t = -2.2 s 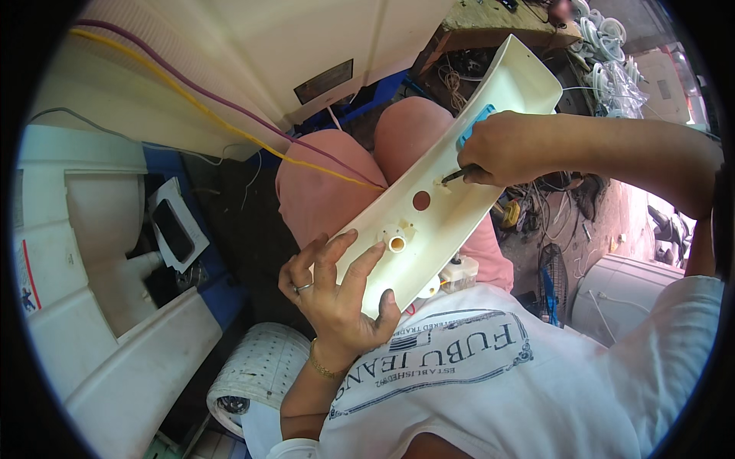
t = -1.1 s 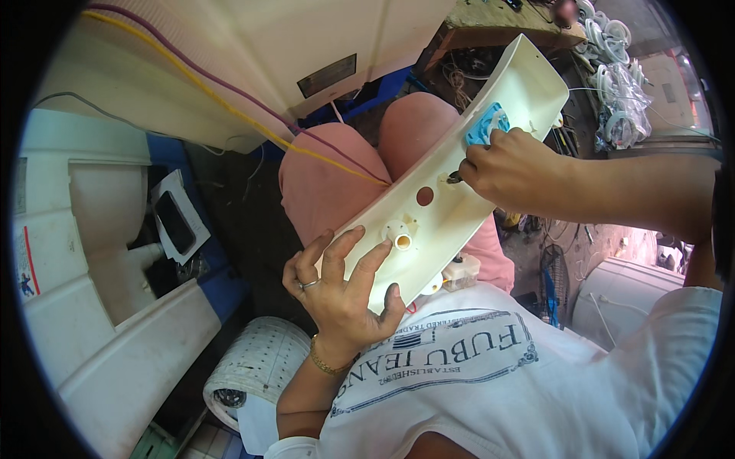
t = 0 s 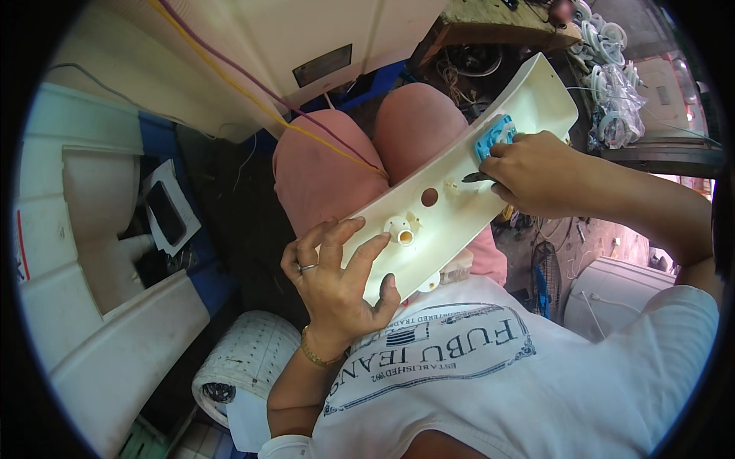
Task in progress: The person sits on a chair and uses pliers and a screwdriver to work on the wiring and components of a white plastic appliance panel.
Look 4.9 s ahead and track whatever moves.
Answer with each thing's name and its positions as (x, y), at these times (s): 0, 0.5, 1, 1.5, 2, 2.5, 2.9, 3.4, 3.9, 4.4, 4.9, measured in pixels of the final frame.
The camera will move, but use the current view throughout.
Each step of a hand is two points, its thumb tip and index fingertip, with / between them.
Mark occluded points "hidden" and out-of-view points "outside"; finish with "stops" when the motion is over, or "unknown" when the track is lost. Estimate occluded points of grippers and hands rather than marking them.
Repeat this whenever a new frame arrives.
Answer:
white plastic appliance panel: (450, 193) (463, 187) (490, 153) (478, 135) (470, 208) (486, 218) (502, 223) (493, 221) stops
dark-handled cutting pliers: (482, 176) (547, 172) (556, 103) (577, 110) (507, 196) (530, 210) (519, 197) (511, 189) (505, 183) (499, 185) (492, 184)
left hand: (388, 280)/(378, 240) (374, 203)/(371, 186) (458, 176)/(411, 126) (378, 128)/(426, 115) (375, 306)/(259, 166) (449, 183)/(448, 161) (453, 220)/(457, 193) (431, 218)/(441, 191) (439, 223)/(447, 200) (440, 233)/(447, 205) (436, 231)/(447, 204)
right hand: (504, 186)/(496, 167) (525, 175)/(528, 161) (530, 122)/(540, 99) (568, 131)/(571, 98) (495, 212)/(499, 182) (523, 236)/(527, 203) (521, 215)/(526, 186) (519, 203)/(513, 175) (513, 206)/(507, 179) (502, 199)/(500, 180) (494, 199)/(493, 181)

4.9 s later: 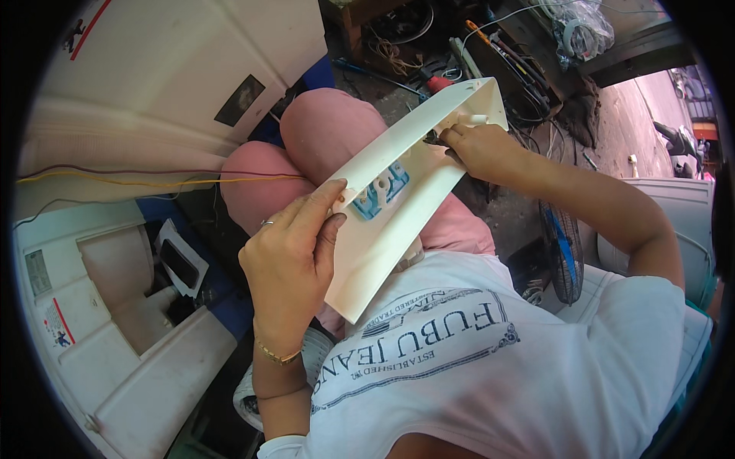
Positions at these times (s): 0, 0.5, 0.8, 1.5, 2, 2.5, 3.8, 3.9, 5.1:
white plastic appliance panel: (402, 189) (401, 184) (405, 183) (402, 180) (404, 180) (409, 181) (348, 175) (348, 175) (357, 181)
dark-handled cutting pliers: (443, 141) (459, 133) (458, 129) (453, 129) (457, 129) (461, 133) (374, 122) (374, 124) (395, 137)
left hand: (340, 215)/(340, 186) (324, 213)/(324, 186) (323, 221)/(321, 193) (324, 228)/(323, 202) (320, 231)/(320, 208) (330, 237)/(329, 212) (301, 267)/(293, 267) (301, 267)/(293, 267) (321, 279)/(308, 283)
right hand: (450, 156)/(444, 137) (469, 145)/(462, 127) (470, 143)/(464, 123) (468, 147)/(456, 122) (471, 141)/(462, 121) (474, 145)/(472, 130) (395, 127)/(367, 111) (394, 128)/(366, 112) (380, 120)/(390, 139)

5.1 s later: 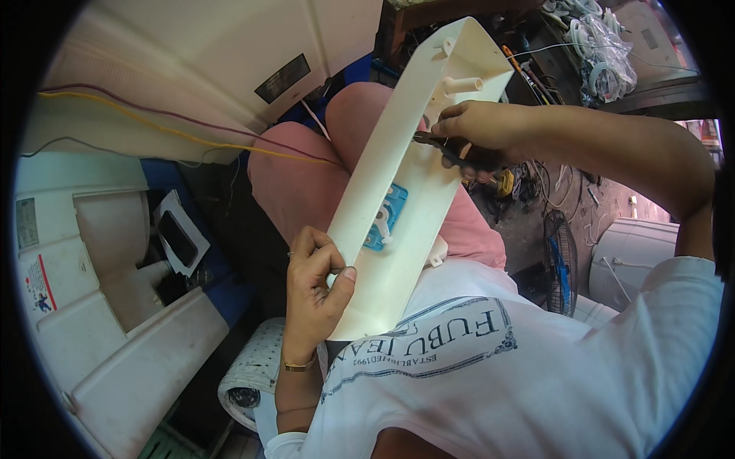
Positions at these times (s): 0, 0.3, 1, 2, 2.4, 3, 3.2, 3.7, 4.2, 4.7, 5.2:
white plastic appliance panel: (405, 181) (404, 174) (399, 176) (395, 172) (389, 172) (387, 164) (390, 164) (392, 164) stops
dark-handled cutting pliers: (442, 146) (447, 145) (452, 133) (420, 133) (407, 131) (432, 109) (435, 99) (421, 88) (506, 92) (493, 91) (479, 89)
left hand: (355, 275)/(338, 278) (349, 286)/(330, 289) (342, 271)/(329, 276) (339, 268)/(325, 274) (341, 270)/(325, 271) (331, 266)/(319, 273) (331, 266)/(318, 272) (327, 264)/(315, 268) (332, 236)/(318, 207) (388, 121)/(394, 122) (414, 92)/(403, 90)
right hand: (432, 126)/(435, 147) (438, 121)/(433, 138) (470, 145)/(456, 117) (440, 144)/(420, 120) (437, 137)/(408, 121) (442, 106)/(437, 114) (458, 112)/(439, 83) (442, 112)/(428, 81) (481, 90)/(492, 81) (461, 100)/(481, 80) (457, 102)/(471, 82)

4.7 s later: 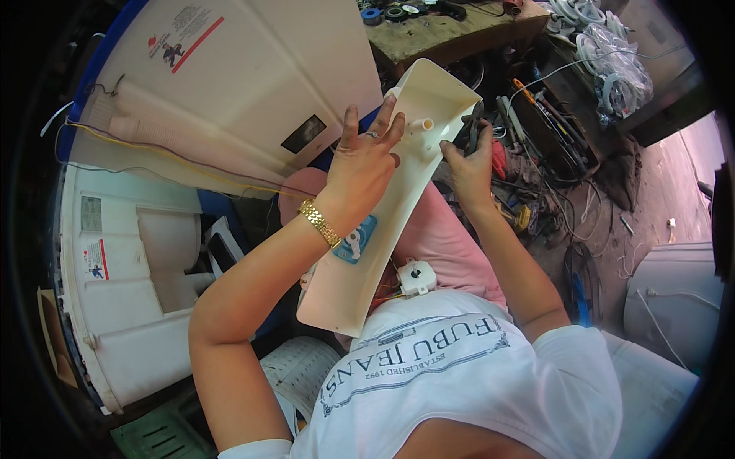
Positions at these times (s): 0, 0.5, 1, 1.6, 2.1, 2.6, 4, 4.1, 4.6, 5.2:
white plastic appliance panel: (385, 197) (381, 199) (375, 202) (370, 210) (377, 206) (379, 210) (381, 216) (378, 214) (374, 200) (322, 102)
dark-handled cutting pliers: (473, 130) (461, 129) (414, 177) (391, 174) (425, 148) (397, 173) (406, 179) (406, 185) (539, 172) (465, 114)
left hand: (377, 167)/(384, 168) (387, 143)/(377, 142) (329, 165)/(331, 134) (353, 175)/(361, 147) (371, 178)/(363, 140) (375, 165)/(366, 140) (383, 167)/(364, 140) (376, 169)/(365, 142) (370, 163)/(355, 123) (341, 157)/(258, 121)
right hand: (442, 143)/(462, 120) (440, 145)/(455, 124) (433, 188)/(422, 167) (411, 174)/(395, 163) (434, 165)/(437, 146) (410, 175)/(402, 168) (396, 172)/(405, 184) (395, 170)/(398, 189) (534, 183)/(534, 164) (447, 141)/(454, 102)

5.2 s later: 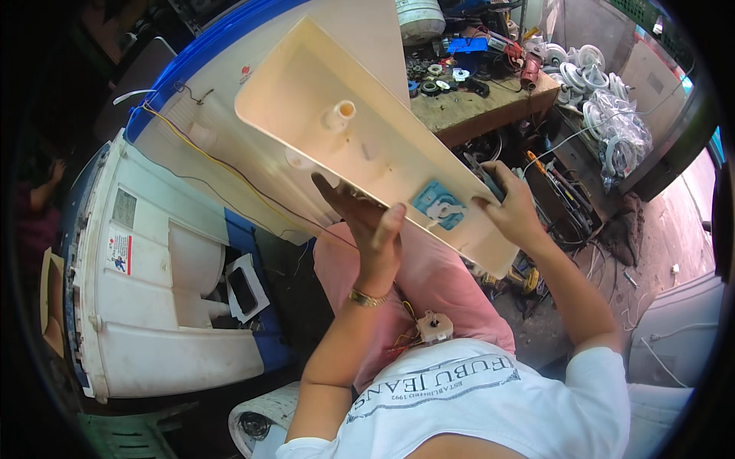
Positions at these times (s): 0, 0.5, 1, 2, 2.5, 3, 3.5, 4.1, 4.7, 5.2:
white plastic appliance panel: (379, 161) (380, 260) (383, 272) (387, 286) (389, 286) (382, 282) (394, 282) stops
dark-handled cutting pliers: (488, 181) (435, 185) (428, 251) (421, 264) (419, 264) (423, 263) (431, 259) (423, 264) stops
left hand: (397, 206)/(325, 167) (263, 308)/(287, 273) (308, 336)/(278, 299) (335, 365)/(288, 324) (348, 371)/(302, 335) (348, 365)/(297, 326) (329, 372)/(300, 334) (333, 371)/(295, 336) (338, 373)/(303, 338) (345, 373)/(303, 335)
right hand: (473, 203)/(480, 171) (440, 203)/(423, 184) (440, 269)/(431, 243) (437, 278)/(430, 257) (433, 273)/(436, 264) (431, 268)/(433, 261) (425, 256)/(434, 274) (433, 274)/(436, 261) (428, 268)/(438, 264) (423, 263)/(436, 265)

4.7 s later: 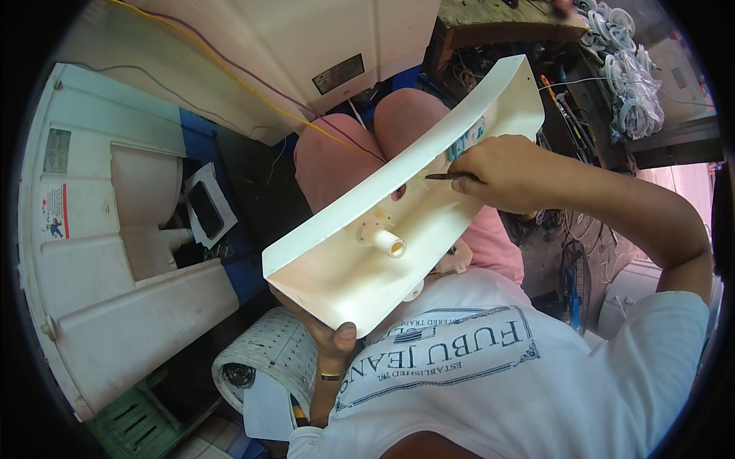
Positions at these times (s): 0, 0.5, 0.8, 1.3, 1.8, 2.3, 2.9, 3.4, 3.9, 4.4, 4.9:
white plastic appliance panel: (408, 199) (409, 201) (404, 196) (405, 191) (409, 198) (409, 198) (394, 191) (398, 187) (401, 187) stops
dark-handled cutting pliers: (455, 176) (452, 174) (445, 170) (459, 162) (450, 173) (442, 174) (429, 161) (439, 161) (433, 163) (430, 159) (443, 160)
left hand: (344, 326)/(287, 273) (356, 329)/(288, 270) (353, 311)/(279, 253) (329, 307)/(274, 251) (345, 319)/(274, 267) (357, 321)/(288, 271) (305, 292)/(284, 241) (293, 288)/(303, 240) (298, 289)/(304, 240) (312, 283)/(310, 239) (327, 292)/(305, 241)
right hand: (462, 186)/(468, 181) (455, 179)/(464, 183) (458, 180)/(465, 178) (481, 175)/(465, 155) (464, 186)/(462, 173) (459, 184)/(453, 169) (453, 156)/(439, 145) (457, 170)/(444, 150) (452, 172)/(441, 151) (452, 166)/(447, 155) (449, 169)/(453, 162)

